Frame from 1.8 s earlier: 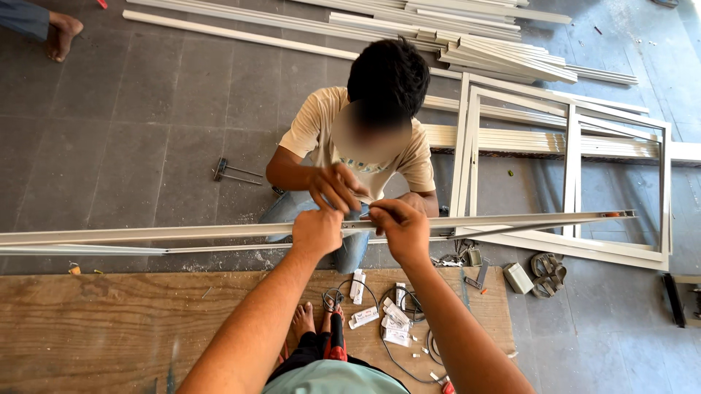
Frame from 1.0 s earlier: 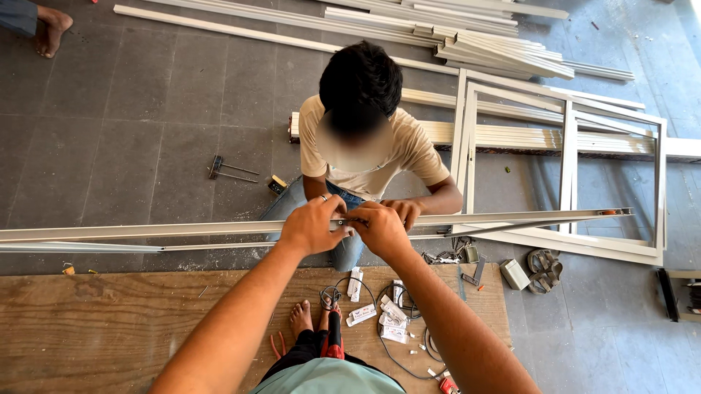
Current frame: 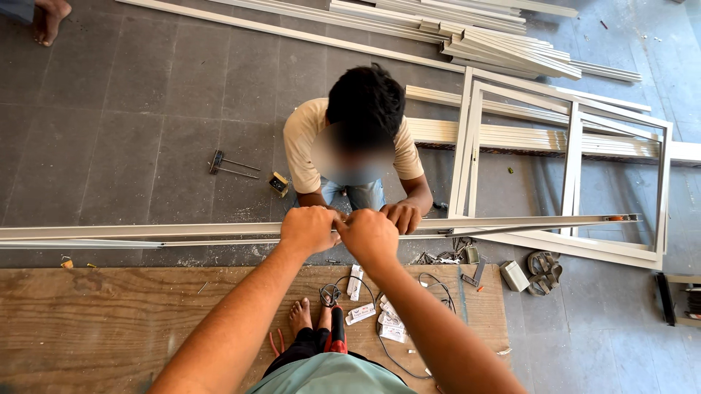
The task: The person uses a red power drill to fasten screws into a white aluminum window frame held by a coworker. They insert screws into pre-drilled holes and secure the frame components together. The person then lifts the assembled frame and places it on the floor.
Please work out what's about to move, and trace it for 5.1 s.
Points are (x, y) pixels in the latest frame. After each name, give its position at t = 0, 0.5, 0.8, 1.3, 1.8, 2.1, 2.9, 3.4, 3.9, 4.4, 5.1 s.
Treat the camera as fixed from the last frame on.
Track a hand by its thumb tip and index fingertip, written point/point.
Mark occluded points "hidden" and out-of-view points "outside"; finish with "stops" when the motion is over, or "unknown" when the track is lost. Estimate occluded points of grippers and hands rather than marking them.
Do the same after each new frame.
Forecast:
white aluminum window frame: (342, 228) (339, 227) (344, 227) (340, 228) (341, 229) (339, 229) (345, 238) (346, 233) (346, 233) (347, 232) (347, 248)
left hand: (338, 236)/(339, 219) (340, 233)/(340, 220) (346, 234)/(332, 225) (345, 234)/(337, 221) (348, 227)/(340, 225) (342, 239)/(335, 225) (335, 242)/(339, 230) (341, 248)/(344, 227) (341, 249)/(340, 241) (349, 250)/(338, 238) (339, 249)/(337, 242)
right hand: (336, 221)/(351, 224) (345, 222)/(352, 223) (351, 222)/(358, 225) (349, 223)/(356, 225) (346, 221)/(356, 224) (367, 211)/(372, 213) (382, 218)/(382, 207) (376, 223)/(376, 212) (376, 221)/(376, 210) (381, 221)/(381, 212) (366, 262)/(364, 243)

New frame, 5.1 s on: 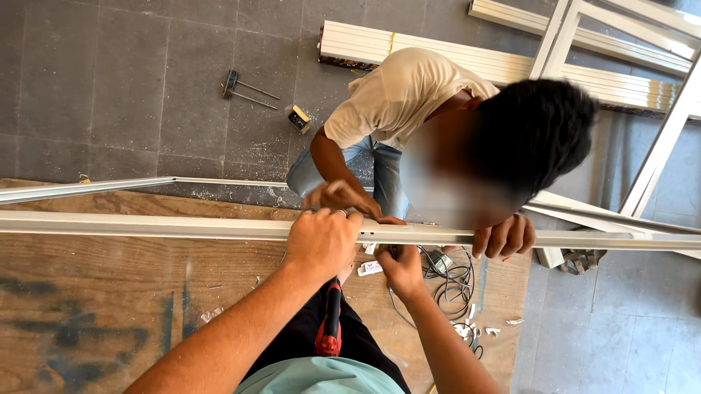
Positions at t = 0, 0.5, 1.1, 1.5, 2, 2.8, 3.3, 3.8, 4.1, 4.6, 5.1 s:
left hand: (348, 240)/(347, 230) (354, 242)/(356, 225) (356, 246)/(351, 233) (360, 244)/(353, 231) (358, 244)/(352, 230) (355, 237)/(351, 232) (356, 239)/(349, 231) (359, 234)/(354, 229) (365, 228)/(355, 225) (362, 237)/(354, 227) (371, 244)/(363, 228)
right hand: (379, 249)/(381, 225) (365, 239)/(366, 219) (366, 237)/(364, 219) (367, 237)/(364, 219) (406, 252)/(393, 264) (388, 248)/(394, 237) (370, 244)/(372, 239) (369, 245)/(367, 236) (376, 253)/(363, 235) (401, 314)/(394, 292) (425, 263)/(425, 253)

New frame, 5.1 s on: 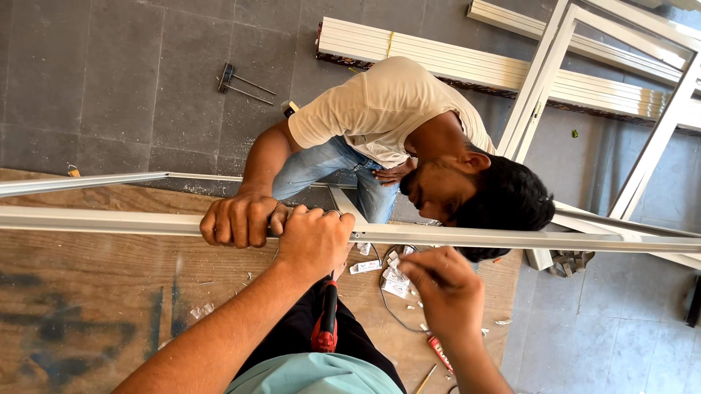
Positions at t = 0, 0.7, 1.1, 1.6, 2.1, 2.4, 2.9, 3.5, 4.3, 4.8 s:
white aluminum window frame: (350, 232) (353, 232) (356, 232) (356, 233) (356, 230) (357, 230) (354, 229) (353, 228) (348, 224) (334, 234)
small metal screw: hidden (380, 237) (372, 236) (374, 234) (366, 233) (363, 234) (362, 234) (362, 230) hidden hidden
left hand: (349, 247)/(341, 231) (350, 239)/(343, 230) (348, 230)/(343, 231) (348, 234)/(344, 229) (349, 232)/(345, 229) (349, 228)/(345, 229) (349, 230)/(346, 227) (347, 228)/(344, 224) (349, 225)/(341, 221) (336, 242)/(322, 228)
right hand: (400, 269)/(402, 260) (391, 245)/(391, 236) (384, 248)/(382, 237) (387, 248)/(385, 236) (382, 251)/(374, 236) (381, 250)/(371, 238) (368, 243)/(371, 238) (364, 236)/(375, 230) (362, 241)/(368, 230) (336, 331)/(316, 309)

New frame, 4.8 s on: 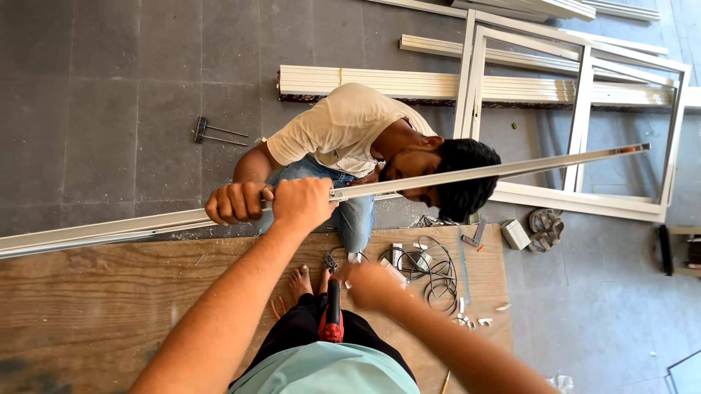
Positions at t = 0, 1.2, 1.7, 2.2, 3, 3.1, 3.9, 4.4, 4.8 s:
white aluminum window frame: (334, 197) (332, 198) (333, 195) (336, 198) (333, 195) (336, 193) (347, 201) stops
small metal screw: hidden hidden (341, 189) (342, 192) hidden hidden (365, 153) (361, 169) (361, 174)
left hand: (337, 203)/(323, 194) (334, 203)/(330, 197) (335, 205)/(327, 196) (338, 204)/(329, 197) (340, 200)/(328, 193) (338, 200)/(328, 193) (343, 201)/(343, 185) (346, 196)/(345, 192) (346, 194)/(348, 182)
right hand: (356, 290)/(334, 276) (338, 196)/(352, 198) (342, 195)/(357, 198) (343, 197)/(355, 199) (337, 186)/(352, 188) (334, 180)/(353, 183) (376, 170)/(372, 159) (372, 170)/(366, 160) (371, 165)/(366, 157)

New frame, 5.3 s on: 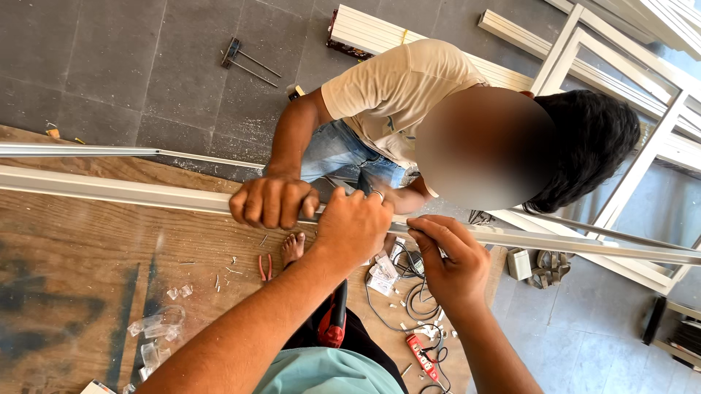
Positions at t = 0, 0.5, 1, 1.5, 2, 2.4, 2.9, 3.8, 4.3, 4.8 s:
red power drill: hidden hidden hidden hidden hidden hidden hidden (323, 324) (317, 319) (449, 318)
white aluminum window frame: (383, 222) (381, 220) (383, 217) (385, 217) (385, 217) (387, 217) (387, 214) (378, 222) (373, 218) (369, 216)
left hand: (380, 224)/(377, 212) (385, 238)/(376, 210) (377, 214)/(378, 207) (378, 215)/(377, 212) (379, 213)/(378, 209) (381, 215)/(380, 210) (386, 215)/(381, 208) (375, 225)/(374, 218) (359, 222)/(372, 212) (369, 222)/(364, 210)
right hand: (416, 230)/(416, 220) (415, 226)/(414, 216) (412, 226)/(410, 215) (410, 225)/(404, 214) (405, 226)/(406, 216) (399, 227)/(399, 217) (398, 226)/(398, 218) (333, 349)/(301, 340) (333, 335)/(305, 326) (466, 376)/(466, 322)

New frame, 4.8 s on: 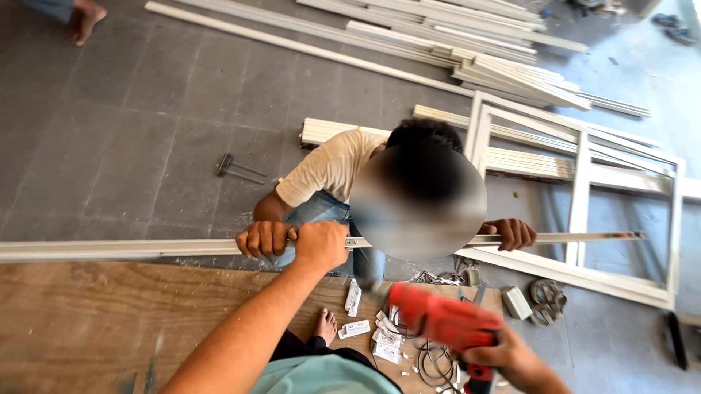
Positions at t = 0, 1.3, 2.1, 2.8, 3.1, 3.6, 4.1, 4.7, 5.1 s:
red power drill: (444, 320) (395, 234) (361, 214) (374, 216) (373, 224) (377, 228) (391, 228) (388, 225) (386, 225)
left hand: (345, 248)/(338, 239) (340, 236)/(336, 234) (340, 232)/(337, 233) (342, 236)/(337, 231) (344, 236)/(340, 232) (343, 242)/(336, 234) stops
right hand: (468, 355)/(455, 310) (394, 266)/(400, 208) (365, 240)/(370, 197) (394, 249)/(373, 200) (395, 254)/(372, 205) (403, 259)/(375, 209) (414, 263)/(391, 206) (409, 258)/(387, 204) (408, 256)/(388, 207)

